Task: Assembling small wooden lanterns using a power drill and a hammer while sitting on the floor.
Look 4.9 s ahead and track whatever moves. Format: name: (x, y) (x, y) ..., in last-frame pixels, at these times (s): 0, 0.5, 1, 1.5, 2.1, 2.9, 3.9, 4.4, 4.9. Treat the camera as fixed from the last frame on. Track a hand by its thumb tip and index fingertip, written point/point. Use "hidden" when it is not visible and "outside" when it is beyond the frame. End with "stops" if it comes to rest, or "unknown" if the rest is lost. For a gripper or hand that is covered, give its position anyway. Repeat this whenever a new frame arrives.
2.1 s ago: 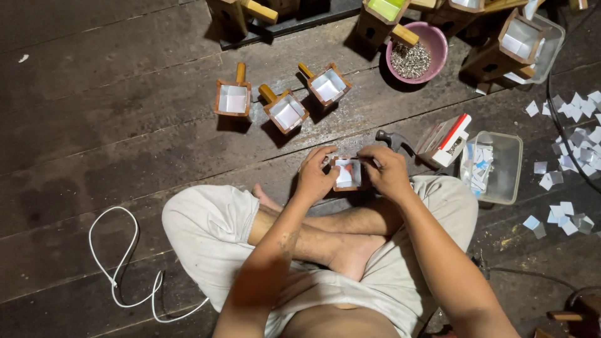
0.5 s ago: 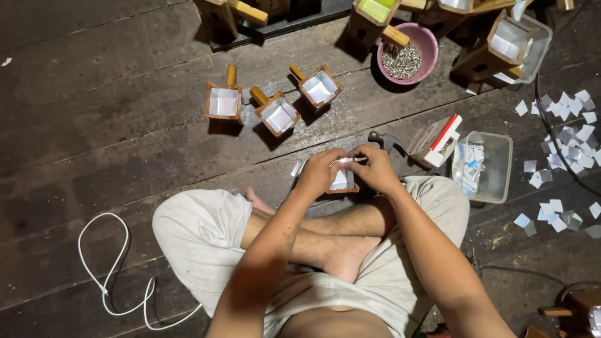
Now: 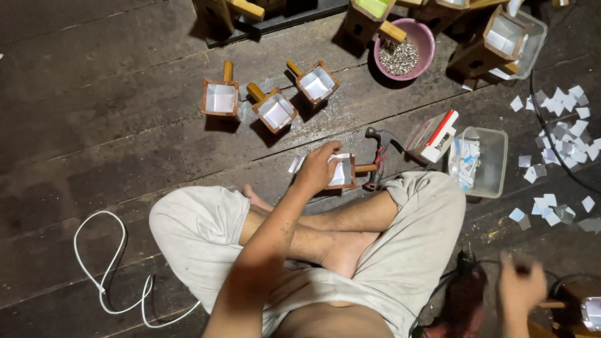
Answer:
red power drill: (462, 302) (465, 303) (529, 314) (578, 240) (415, 159) (392, 157) (376, 155) (375, 156) (370, 155)
left hand: (336, 162)/(338, 145) (337, 164)/(338, 150) (337, 165)/(339, 152) (340, 164)/(339, 157) (342, 164)/(339, 150) (345, 162)/(340, 153) (343, 161)/(340, 152) (342, 159)/(337, 152) (341, 158)/(332, 144)
right hand: (501, 257)/(515, 265) (467, 316)/(448, 313) (540, 336)/(519, 303) (583, 301)/outside (454, 200)/(468, 141) (428, 196)/(439, 137) (414, 190)/(420, 132) (416, 192)/(425, 131) (407, 191)/(415, 136)

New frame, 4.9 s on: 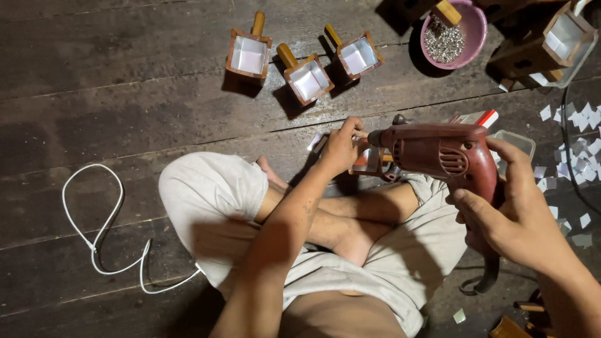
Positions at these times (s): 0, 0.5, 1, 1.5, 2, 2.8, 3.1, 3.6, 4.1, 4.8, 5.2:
right hand: (463, 200)/(483, 141) (459, 198)/(479, 142) (459, 198)/(478, 142) (459, 197)/(477, 141) (458, 196)/(477, 140) (459, 198)/(481, 144) (458, 197)/(478, 142) (460, 196)/(480, 142) (460, 196)/(480, 143) (460, 193)/(479, 139) (452, 193)/(476, 140)

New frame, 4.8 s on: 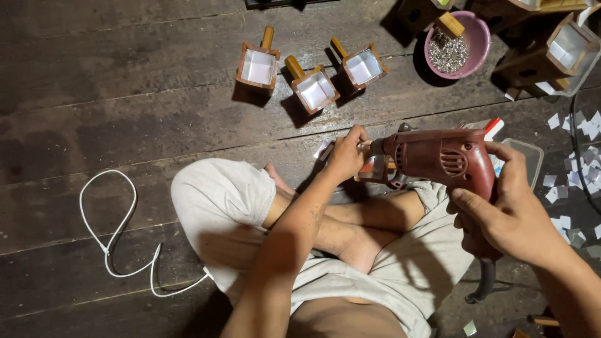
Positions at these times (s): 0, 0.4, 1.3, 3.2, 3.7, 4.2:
red power drill: (447, 162) (439, 163) (523, 206) hidden hidden hidden
small wooden lantern with white lining: (372, 167) (372, 167) (368, 164) (367, 141) stops
left hand: (364, 149)/(363, 141) (366, 147)/(362, 140) (366, 152)/(362, 140) (359, 129)/(361, 127) (354, 132)/(355, 134) (357, 135)/(358, 135)
right hand: (461, 198)/(480, 145) (454, 198)/(477, 146) (538, 257)/(587, 211) unknown

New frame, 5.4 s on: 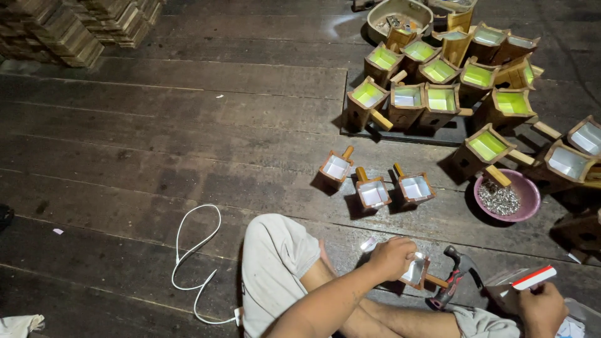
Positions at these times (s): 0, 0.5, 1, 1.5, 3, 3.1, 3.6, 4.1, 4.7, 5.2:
claw hammer with red and black handle: (452, 276) (452, 276) (452, 276) (452, 276) (452, 276) (452, 276) (461, 278) (463, 278) (493, 279) (452, 276)
small wooden lantern with white lining: (413, 270) (414, 276) (413, 274) (412, 273) (411, 276) (414, 277) (415, 275) (414, 277) (418, 281) (421, 282)
left hand: (409, 258)/(406, 258) (409, 262)/(406, 262) (412, 261)/(403, 262) (415, 261)/(410, 259) (412, 264)/(405, 263) stops

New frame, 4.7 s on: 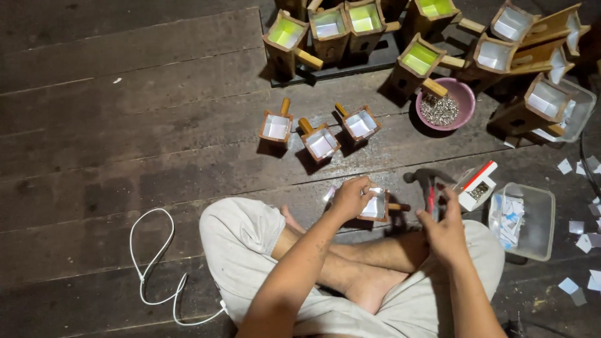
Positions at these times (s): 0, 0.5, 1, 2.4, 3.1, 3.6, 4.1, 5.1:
claw hammer with red and black handle: (430, 191) (388, 196) (384, 195) (379, 192) (397, 192) (417, 192) (405, 181) (405, 181)
right hand: (419, 211)/(441, 187) (397, 225)/(406, 201) (396, 227)/(402, 204) (398, 233)/(401, 205) (407, 225)/(419, 201) (434, 199)/(439, 193) (483, 190)/(487, 183) (407, 190)/(412, 185)

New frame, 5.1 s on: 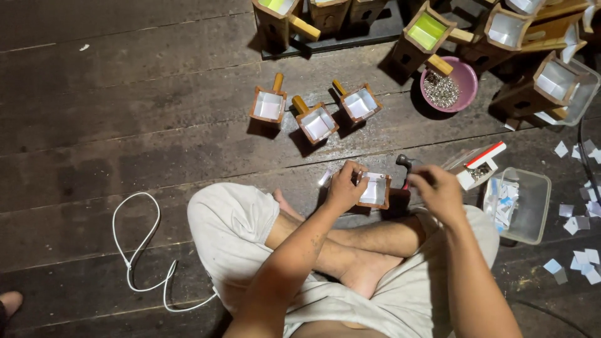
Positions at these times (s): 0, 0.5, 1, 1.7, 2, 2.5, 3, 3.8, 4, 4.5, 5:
claw hammer with red and black handle: (408, 177) (408, 177) (408, 177) (408, 177) (409, 180) (423, 182) (397, 193) (386, 187) (385, 190) (384, 188) (425, 185)
right hand: (407, 179)/(412, 173) (374, 171)/(373, 172) (374, 169)/(375, 173) (368, 174)/(381, 162) (407, 184)/(423, 181) (425, 174)/(430, 174) (389, 215)/(409, 196) (380, 208)/(390, 186) (379, 213)/(390, 189) (382, 213)/(391, 188) (412, 206)/(435, 180)

